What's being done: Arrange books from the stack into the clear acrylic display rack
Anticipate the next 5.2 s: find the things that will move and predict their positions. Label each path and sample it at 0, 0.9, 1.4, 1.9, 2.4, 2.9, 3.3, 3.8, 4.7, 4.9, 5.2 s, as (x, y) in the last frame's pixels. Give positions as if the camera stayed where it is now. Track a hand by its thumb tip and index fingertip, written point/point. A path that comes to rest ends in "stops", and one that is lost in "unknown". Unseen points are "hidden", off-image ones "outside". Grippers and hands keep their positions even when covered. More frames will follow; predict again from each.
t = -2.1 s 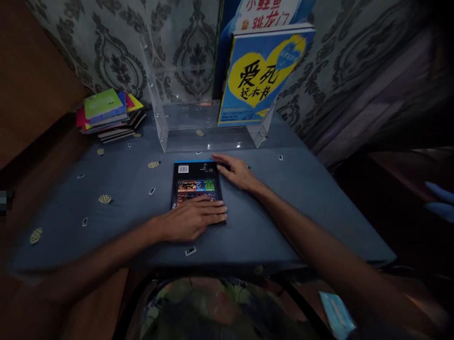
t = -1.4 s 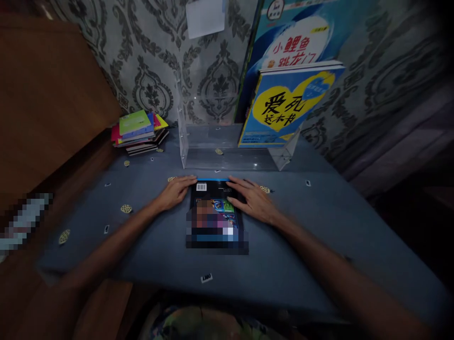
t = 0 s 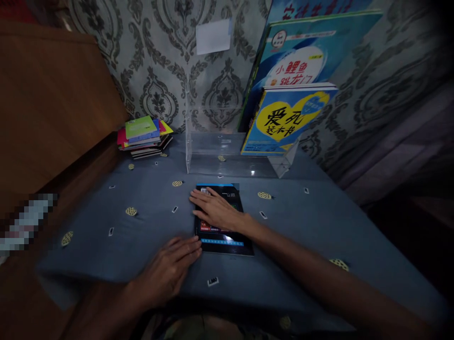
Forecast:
blue and black Earth book: (221, 217) (219, 216) (220, 219) (218, 216) (213, 206) stops
left hand: (184, 261)/(206, 252) (186, 260)/(206, 251) (185, 259)/(205, 252) (175, 237)/(191, 233) (177, 198)/(184, 197) (218, 186)/(227, 185) (223, 189)/(234, 187) (239, 211)/(253, 214) (241, 219)/(256, 219) (241, 218)/(254, 217) (240, 218)/(252, 217)
right hand: (192, 213)/(186, 201) (210, 235)/(200, 216) (235, 282)/(226, 246) (225, 310)/(211, 262) (196, 264)/(185, 238) (244, 200)/(233, 197) (251, 190)/(240, 194) (260, 184)/(248, 190) (251, 196)/(248, 208) (251, 196)/(248, 209) (250, 198)/(250, 211)

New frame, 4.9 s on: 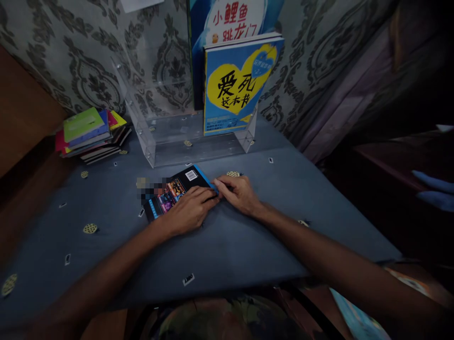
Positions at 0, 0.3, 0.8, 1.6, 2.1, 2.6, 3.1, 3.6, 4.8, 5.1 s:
blue and black Earth book: (179, 197) (180, 198) (178, 198) (179, 198) (182, 203) (188, 204) (189, 203) (190, 202) (197, 244) (200, 259)
left hand: (210, 206)/(222, 201) (209, 205)/(221, 201) (196, 218)/(208, 211) (144, 214)/(155, 204) (156, 231)/(164, 219) (163, 240)/(174, 229) (183, 208)/(182, 182) (203, 205)/(218, 193) (219, 216)/(226, 200) (222, 226)/(230, 208)
right hand: (214, 181)/(215, 194) (214, 184)/(217, 196) (214, 194)/(213, 200) (210, 197)/(210, 201) (207, 187)/(202, 177) (199, 261)/(183, 228) (206, 258)/(191, 225) (208, 260)/(193, 226) (228, 296)/(206, 286) (233, 289)/(215, 281)

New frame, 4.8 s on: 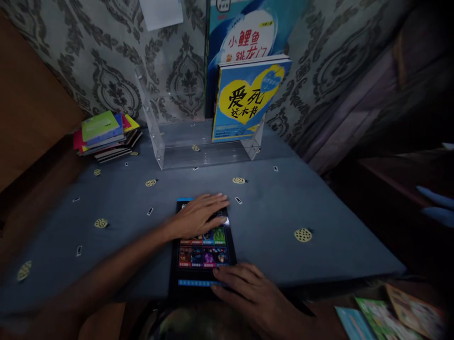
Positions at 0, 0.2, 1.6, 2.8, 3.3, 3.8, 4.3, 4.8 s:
blue and black Earth book: (203, 244) (206, 258) (202, 196) stops
left hand: (225, 219)/(232, 204) (228, 228)/(236, 212) (181, 177)/(180, 172) (185, 183)/(188, 171) (176, 180)/(180, 168) (179, 180)/(182, 169) (190, 180)/(193, 171) (211, 179)/(218, 171)
right hand: (232, 297)/(211, 285) (238, 289)/(220, 280) (211, 181)/(222, 192) (212, 179)/(207, 170) (211, 179)/(206, 170) (214, 175)/(208, 167) (218, 167)/(211, 163) (219, 166)/(210, 162)

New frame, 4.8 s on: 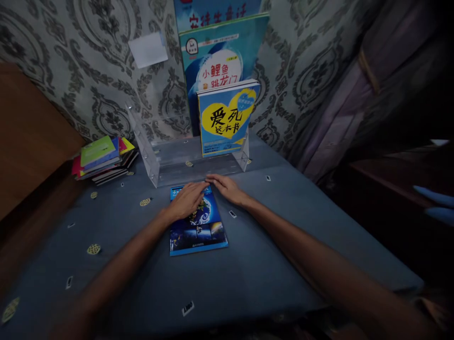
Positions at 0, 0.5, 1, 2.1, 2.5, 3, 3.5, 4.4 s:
left hand: (203, 194)/(209, 186) (208, 201)/(214, 194) (213, 224)/(223, 217) (218, 252)/(232, 243) (220, 251)/(230, 239) (188, 208)/(193, 200) (172, 199)/(175, 191) (171, 199)/(176, 191)
right hand: (211, 180)/(202, 177) (211, 180)/(202, 179) (210, 183)/(201, 179) (207, 191)/(199, 185) (204, 196)/(196, 191) (203, 197)/(195, 192) (200, 202)/(196, 192) (183, 229)/(181, 209)

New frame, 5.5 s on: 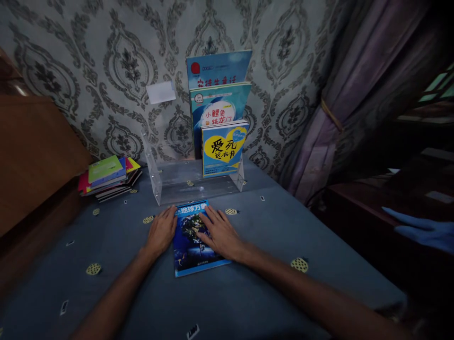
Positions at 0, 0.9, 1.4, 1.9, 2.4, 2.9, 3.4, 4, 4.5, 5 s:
blue and black Earth book: (199, 236) (197, 236) (199, 237) (197, 237) (196, 234) (196, 234) (199, 231) (205, 233) (211, 227) (206, 224)
left hand: (176, 216)/(179, 208) (176, 216)/(179, 209) (176, 217)/(178, 209) (176, 215)/(178, 207) (179, 217)/(179, 209) (174, 206)/(173, 202) (174, 198)/(186, 202) (173, 193)/(188, 191) (189, 215)/(195, 197) (190, 226)/(184, 204)
right hand: (196, 233)/(198, 214) (203, 253)/(201, 228) (221, 206)/(215, 201) (202, 211)/(198, 205) (202, 243)/(199, 221) (203, 245)/(199, 221) (206, 230)/(205, 207) (214, 211)/(203, 211) (227, 217)/(216, 197) (227, 227)/(221, 205)

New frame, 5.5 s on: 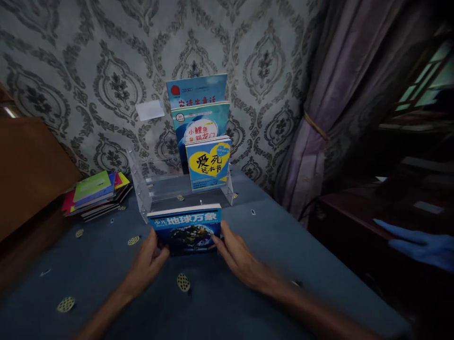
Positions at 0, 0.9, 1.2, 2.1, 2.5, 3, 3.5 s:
blue and black Earth book: (188, 234) (212, 180) (212, 184) (212, 182) (211, 182) (212, 182) (214, 186)
left hand: (166, 242)/(166, 230) (194, 191)/(191, 177) (195, 188)/(192, 181) (195, 186)/(190, 177) (193, 187)/(190, 178) (195, 190)/(187, 175) (196, 193)/(187, 176)

